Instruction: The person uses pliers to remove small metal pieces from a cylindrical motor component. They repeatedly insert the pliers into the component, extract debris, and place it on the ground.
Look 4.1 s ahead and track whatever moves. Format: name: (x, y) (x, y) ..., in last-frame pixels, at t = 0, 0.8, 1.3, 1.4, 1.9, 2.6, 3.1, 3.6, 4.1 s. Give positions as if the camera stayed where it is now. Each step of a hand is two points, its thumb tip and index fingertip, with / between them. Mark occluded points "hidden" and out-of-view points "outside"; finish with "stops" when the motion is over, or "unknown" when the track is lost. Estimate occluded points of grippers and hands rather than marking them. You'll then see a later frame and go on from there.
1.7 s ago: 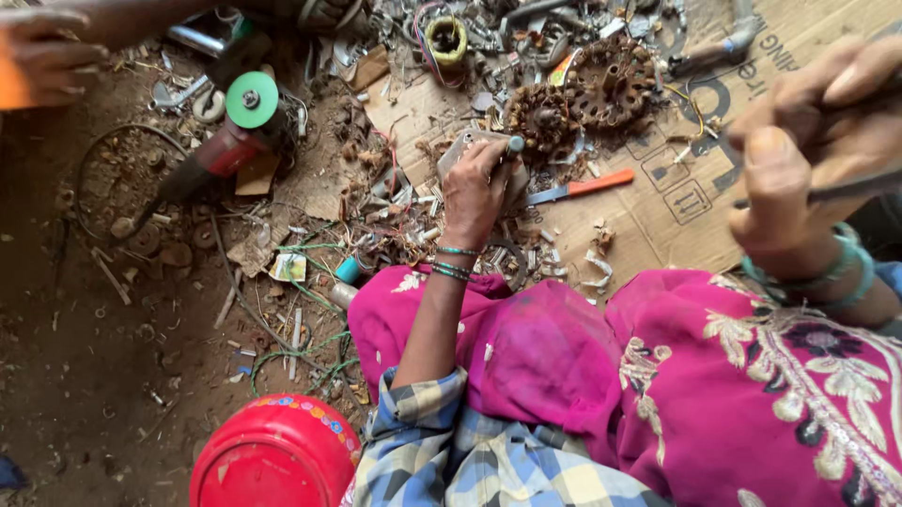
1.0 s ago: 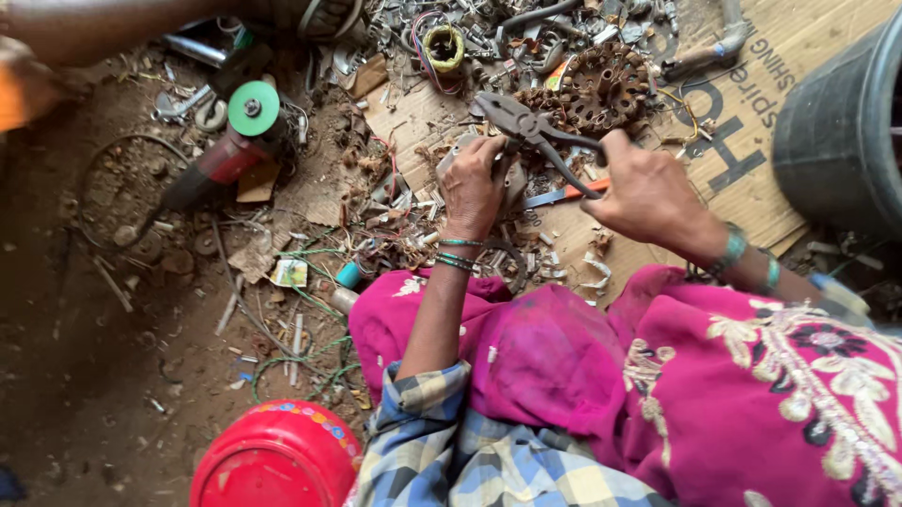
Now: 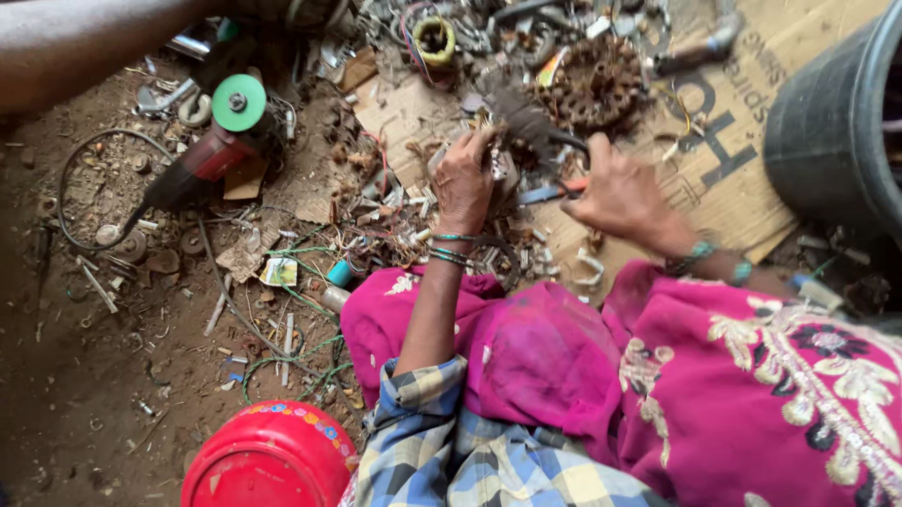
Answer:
metal pliers: (530, 127) (630, 169) (637, 185) stops
left hand: (490, 147)/(494, 131) (557, 312)/(560, 304) (547, 318)/(549, 313) (546, 314)/(550, 305) (561, 308)/(579, 291) (556, 252)/(566, 234) (463, 241)/(460, 239) (458, 227)/(456, 220) (549, 272)/(551, 267)
right hand: (578, 185)/(607, 148) (653, 220)/(690, 192) (616, 241)/(621, 219) (602, 248)/(608, 228) (597, 278)/(597, 265) (621, 273)/(617, 253) (653, 269)/(650, 256) (659, 273)/(653, 260) (602, 275)/(587, 261)

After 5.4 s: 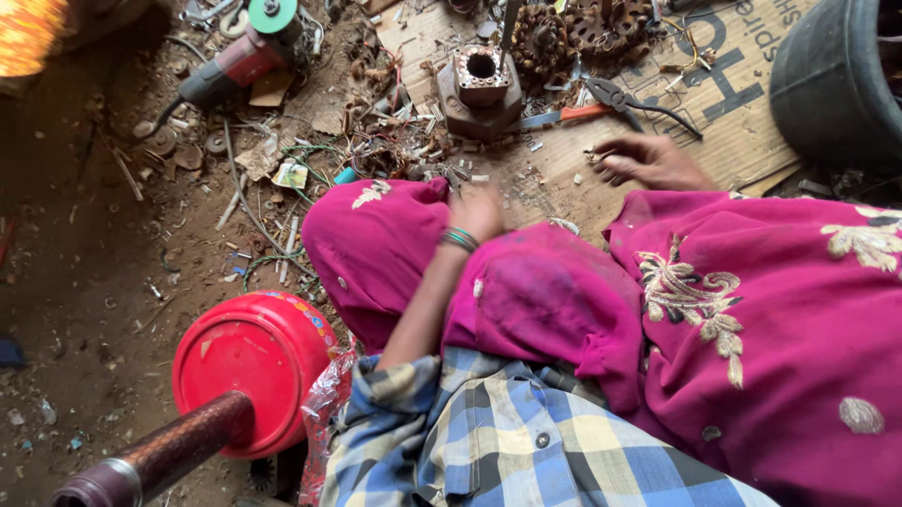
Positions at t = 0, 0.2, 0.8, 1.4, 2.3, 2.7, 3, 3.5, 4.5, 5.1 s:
metal pliers: (629, 104) (629, 104) (629, 104) (629, 104) (629, 104) (629, 104) hidden hidden hidden outside
steel punch rod: (507, 28) (507, 28) (507, 28) (507, 28) (507, 28) (507, 28) (507, 28) (507, 28) (458, 36) (458, 23)
square motor stator core: (481, 72) (481, 72) (481, 72) (481, 72) (481, 72) (481, 72) (481, 72) (472, 56) (481, 60) (487, 52)
left hand: (496, 204)/(484, 189) (514, 252)/(505, 247) (487, 277)/(470, 265) (497, 246)/(494, 247) (455, 236)/(455, 235) (508, 224)/(506, 222) (530, 236)/(530, 234) (510, 63)/(459, 23) (503, 79)/outside (486, 24)/(482, 8)
right hand: (612, 162)/(597, 150) (690, 131)/(670, 113) (752, 206)/(707, 179) (679, 223)/(642, 201) (610, 172)/(577, 126) outside (598, 52)/(602, 52) (611, 77)/(619, 80) (606, 59)/(610, 64) (607, 10)/(628, 18)

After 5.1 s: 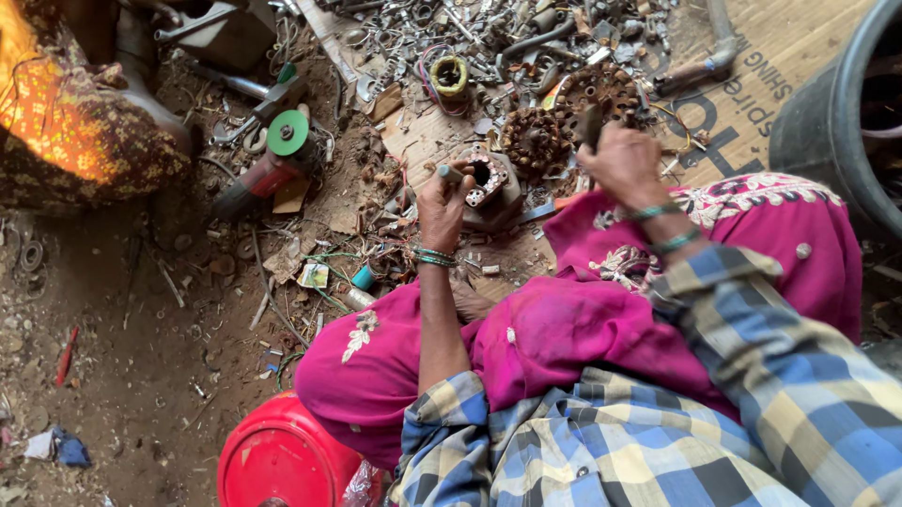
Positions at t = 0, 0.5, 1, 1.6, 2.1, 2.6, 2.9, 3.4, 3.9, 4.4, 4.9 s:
metal pliers: (593, 127) (601, 159) (603, 149) (540, 206) (539, 209) (534, 208) (526, 208) (528, 207) (575, 151) (579, 92) (777, 209)
steel punch rod: (448, 176) (458, 178) (459, 177) (450, 183) (455, 186) (460, 188) (456, 188) (452, 185) (475, 184) (477, 189) (499, 166)
left hand: (472, 178)/(468, 165) (476, 180)/(471, 171) (477, 177)/(469, 167) (466, 180)/(451, 168) (474, 186)/(462, 175) (478, 187)/(468, 177) (474, 187)/(462, 178) (470, 184)/(458, 178) (481, 189)/(472, 175) (485, 188)/(475, 179) (500, 175)/(491, 166)
right hand: (585, 148)/(606, 152) (617, 136)/(596, 147) (546, 209)/(540, 194) (535, 231)/(532, 227) (534, 232)/(530, 225) (533, 234)/(527, 223) (530, 239)/(523, 224) (529, 238)/(523, 221) (543, 218)/(562, 163) (547, 186)/(559, 116) (617, 190)/(660, 145)

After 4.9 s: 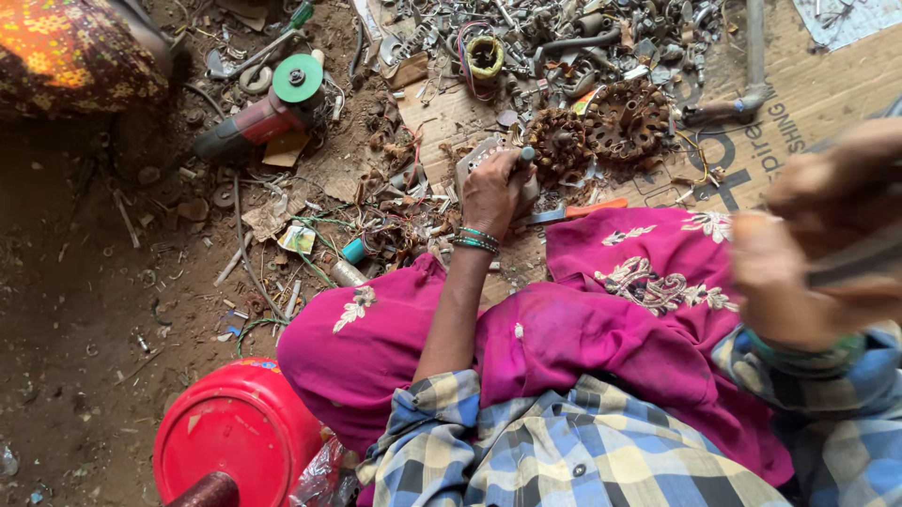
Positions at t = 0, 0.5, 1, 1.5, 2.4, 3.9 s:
metal pliers: (853, 253) (855, 238) (864, 152) (794, 122) (543, 168) (552, 176)
steel punch rod: (523, 158) (520, 164) (522, 159) (521, 156) (468, 168) (494, 167)
square motor stator core: (482, 163) (481, 166) (494, 155) (496, 164) (500, 180) (515, 177)
left hand: (529, 167)/(521, 156) (527, 164)/(518, 150) (526, 166)/(520, 152) (517, 173)/(517, 157) (484, 168)/(481, 157) (513, 175)/(505, 166)
right hand: (706, 206)/(767, 168) (722, 191)/(733, 165) (639, 208)/(700, 143) (638, 201)/(686, 146) (552, 225)/(553, 211) (552, 231)/(550, 224)

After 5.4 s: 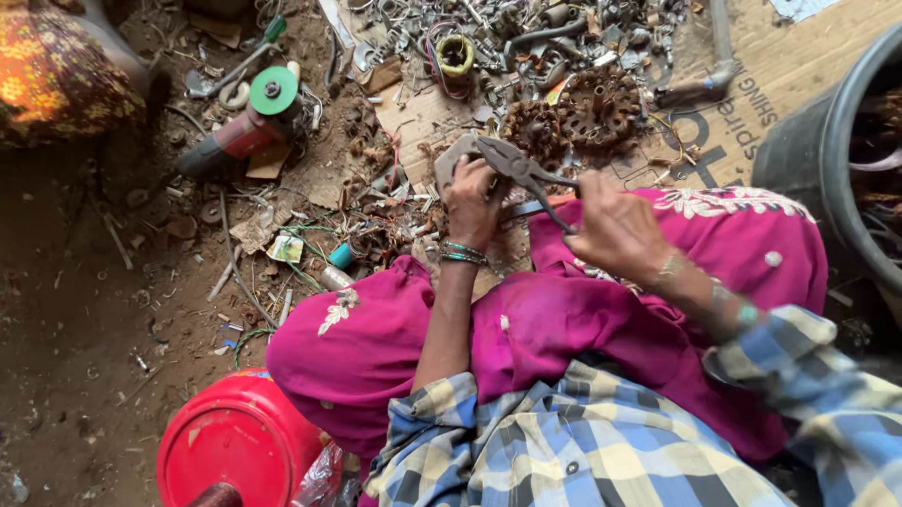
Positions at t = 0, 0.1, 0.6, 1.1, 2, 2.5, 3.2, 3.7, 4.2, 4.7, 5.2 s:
metal pliers: (521, 169) (535, 162) (538, 150) (558, 158) (750, 134) (819, 163) (629, 127) (509, 172) (495, 192) (533, 167) (511, 194)
steel punch rod: (496, 180) (506, 185) (523, 177) (455, 163) (501, 140) (521, 161) (461, 167) (462, 162) (470, 187) (440, 128) (482, 129)
square motor stator core: hidden hidden hidden (488, 175) (512, 172) (499, 172) (483, 172) (483, 163) (484, 183) (485, 166) (496, 173)
left hand: (510, 181)/(507, 163) (512, 182)/(509, 167) (523, 183)/(518, 169) (464, 161)/(458, 160) (516, 154)/(498, 141) (532, 166)/(516, 153) (472, 159)/(455, 156) (478, 171)/(462, 162) (473, 183)/(460, 176) (447, 125)/(440, 124) (501, 134)/(490, 119)
right hand: (575, 223)/(584, 183) (578, 215)/(595, 174) (567, 220)/(585, 185) (533, 204)/(526, 196) (673, 159)/(730, 116) (682, 183)/(729, 147) (567, 221)/(566, 185) (515, 225)/(513, 222) (511, 230)/(513, 223) (525, 217)/(522, 219) (513, 237)/(515, 246)

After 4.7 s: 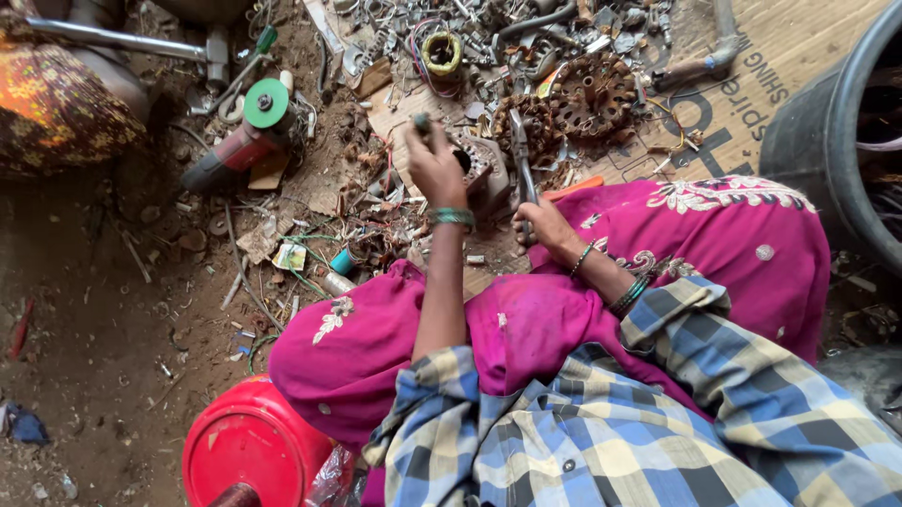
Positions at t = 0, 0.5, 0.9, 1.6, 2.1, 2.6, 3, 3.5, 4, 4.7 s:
metal pliers: (523, 161) (503, 189) (506, 193) (509, 188) (516, 137) (502, 114) (819, 48) (789, 2) (675, 26) (536, 130)
steel punch rod: (424, 130) (465, 128) (459, 97) (443, 130) (463, 116) (473, 123) (477, 114) (474, 123) (475, 111) (438, 134)
left hand: (431, 126)/(425, 126) (484, 131)/(472, 117) (478, 107)/(474, 92) (462, 135)/(452, 117) (471, 121)/(464, 112) (478, 130)/(477, 113) (483, 121)/(480, 105) (483, 130)/(477, 118) (484, 130)/(478, 122) (458, 137)/(449, 132)
right hand: (518, 212)/(516, 215) (508, 233)/(510, 242) (509, 231)/(510, 243) (509, 227)/(511, 232) (530, 197)/(540, 173) (544, 173)/(558, 144) (637, 63)/(682, 17) (608, 83)/(656, 43) (599, 107)/(631, 36) (531, 199)/(526, 170)

